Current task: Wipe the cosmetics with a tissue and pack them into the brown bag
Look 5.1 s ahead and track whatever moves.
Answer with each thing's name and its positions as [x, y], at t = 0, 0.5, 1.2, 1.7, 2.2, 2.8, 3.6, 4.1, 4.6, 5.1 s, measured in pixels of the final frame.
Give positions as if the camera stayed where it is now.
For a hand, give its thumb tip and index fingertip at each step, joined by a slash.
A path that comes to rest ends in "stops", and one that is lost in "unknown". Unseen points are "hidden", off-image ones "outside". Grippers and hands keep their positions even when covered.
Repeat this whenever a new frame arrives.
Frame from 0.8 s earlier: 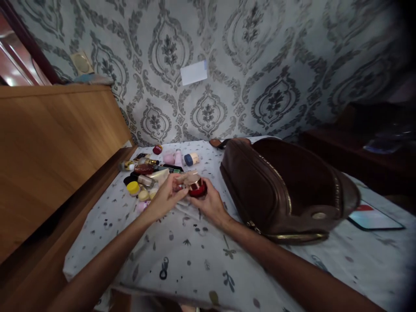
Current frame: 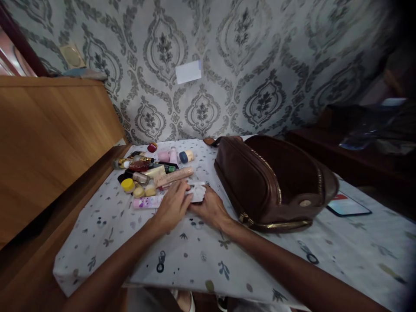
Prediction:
white tissue: [196, 191] [184, 183] [186, 188] [185, 189] [181, 185] [179, 188] [185, 187] [180, 191] [184, 193] [186, 193]
left hand: [190, 193]/[190, 193] [179, 186]/[179, 183] [185, 191]/[186, 189] [182, 188]/[183, 188] [178, 185]/[181, 186] [179, 187]/[179, 186] [184, 189]/[185, 185] [181, 184]/[184, 184] [183, 184]/[191, 183] [190, 192]/[190, 198]
right hand: [186, 201]/[190, 192] [188, 204]/[190, 186] [189, 200]/[193, 188] [189, 196]/[194, 192] [192, 191]/[192, 191] [189, 196]/[190, 190] [197, 185]/[192, 192] [197, 188]/[191, 193] [199, 188]/[191, 193] [189, 202]/[198, 179]

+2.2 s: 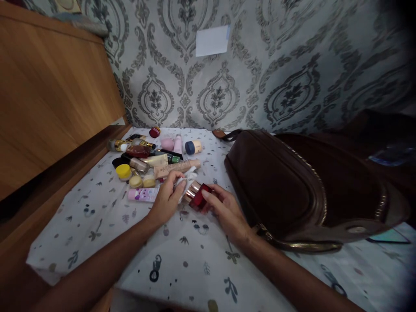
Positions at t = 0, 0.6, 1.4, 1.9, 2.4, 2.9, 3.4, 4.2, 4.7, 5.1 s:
red cosmetic jar with rose-gold lid: [197, 195] [198, 194] [204, 191] [201, 193] [203, 197] [209, 194] [198, 211] [201, 202] [204, 203] [204, 206]
white tissue: [185, 179] [182, 183] [190, 183] [184, 186] [188, 189] [190, 190] [188, 196] [185, 195] [192, 196] [192, 200]
left hand: [184, 180]/[186, 181] [184, 182]/[184, 181] [191, 186]/[192, 181] [188, 180]/[191, 180] [191, 181]/[198, 179] [199, 192]/[196, 197] [193, 189]/[189, 197] [189, 185]/[188, 189] [193, 191]/[197, 188] [193, 193]/[204, 190]
right hand: [201, 190]/[199, 189] [196, 196]/[196, 187] [207, 184]/[199, 191] [208, 188]/[198, 191] [212, 189]/[199, 192] [196, 203]/[207, 175] [190, 223]/[191, 201] [198, 200]/[198, 194] [201, 190]/[195, 188] [202, 190]/[198, 199]

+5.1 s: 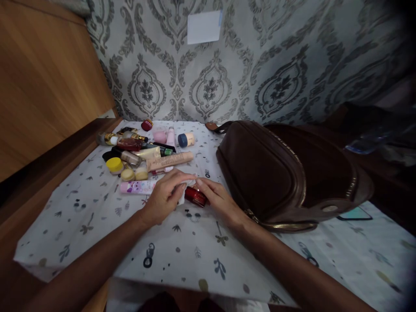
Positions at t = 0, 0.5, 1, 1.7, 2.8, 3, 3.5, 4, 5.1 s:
white tissue: [184, 190] [184, 190] [183, 185] [186, 189] [194, 186] [185, 187] [187, 186] [196, 189] [193, 187]
left hand: [185, 183]/[196, 180] [182, 198]/[200, 180] [184, 185]/[189, 180] [186, 191]/[193, 190] [186, 192]/[195, 194] [182, 187]/[190, 188] [185, 189]/[191, 188] [188, 195]/[198, 198] [184, 194]/[199, 192]
right hand: [193, 180]/[190, 189] [197, 176]/[196, 192] [196, 177]/[188, 185] [197, 177]/[192, 180] [197, 177]/[194, 184] [197, 177]/[192, 180] [197, 176]/[194, 182] [197, 178]/[193, 180] [195, 178]/[192, 179]

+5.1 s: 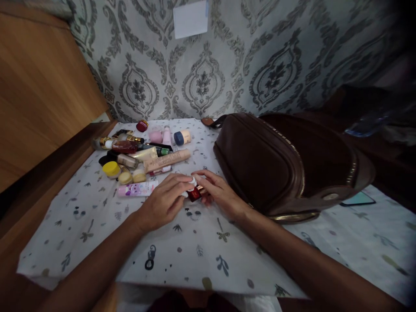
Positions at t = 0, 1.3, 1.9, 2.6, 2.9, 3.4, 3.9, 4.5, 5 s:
red cosmetic jar with rose-gold lid: [195, 191] [194, 191] [186, 186] [183, 197] [184, 195] [180, 189] [189, 188] [187, 193] [189, 193]
white tissue: [190, 185] [191, 187] [169, 183] [175, 181] [176, 183] [171, 178] [178, 184] [177, 182] [181, 184]
left hand: [182, 193]/[196, 190] [187, 194]/[194, 190] [173, 175]/[177, 175] [176, 181]/[179, 177] [178, 183]/[182, 180] [175, 178]/[177, 175] [179, 186]/[186, 177] stops
right hand: [192, 176]/[190, 177] [192, 176]/[189, 175] [188, 184]/[185, 174] [182, 191]/[185, 190] [184, 186]/[185, 184] [185, 190]/[183, 177] [191, 179]/[188, 173] [188, 184]/[187, 180] [189, 183]/[188, 175]

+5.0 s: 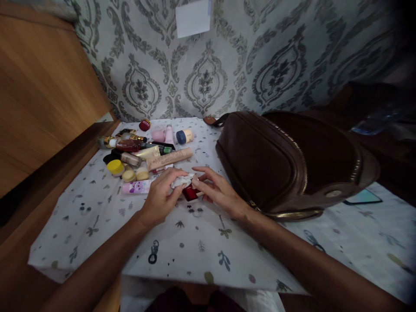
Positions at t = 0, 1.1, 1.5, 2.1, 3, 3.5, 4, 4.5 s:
red cosmetic jar with rose-gold lid: [191, 191] [194, 178] [196, 173] [199, 176] [192, 176] [191, 182] [191, 182] [200, 185]
white tissue: [183, 181] [192, 183] [192, 183] [187, 183] [176, 182] [176, 193] [175, 187] [203, 193]
left hand: [183, 182]/[188, 176] [184, 188]/[198, 184] [183, 190]/[199, 185] [182, 188]/[195, 184] [180, 181]/[186, 170] [184, 174]/[188, 168] [176, 172]/[179, 167] [193, 202]/[207, 190]
right hand: [192, 181]/[191, 173] [198, 171]/[195, 180] [203, 168]/[201, 174] [205, 166]/[198, 172] [197, 175]/[195, 164] [192, 191]/[195, 163] [183, 193]/[191, 169] [188, 197]/[187, 179]

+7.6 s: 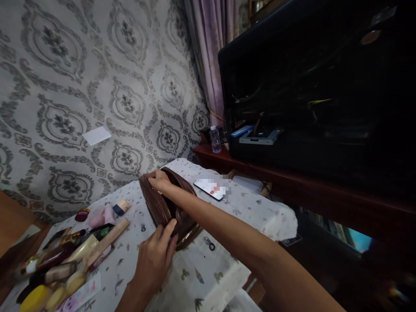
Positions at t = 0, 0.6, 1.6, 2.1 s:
left hand: [174, 235]/[176, 220] [140, 278]/[144, 265] [97, 264]/[106, 258] [106, 262]/[113, 259]
right hand: [145, 175]/[148, 170] [147, 251]/[140, 237] [127, 253]/[121, 253] [126, 259]/[118, 264]

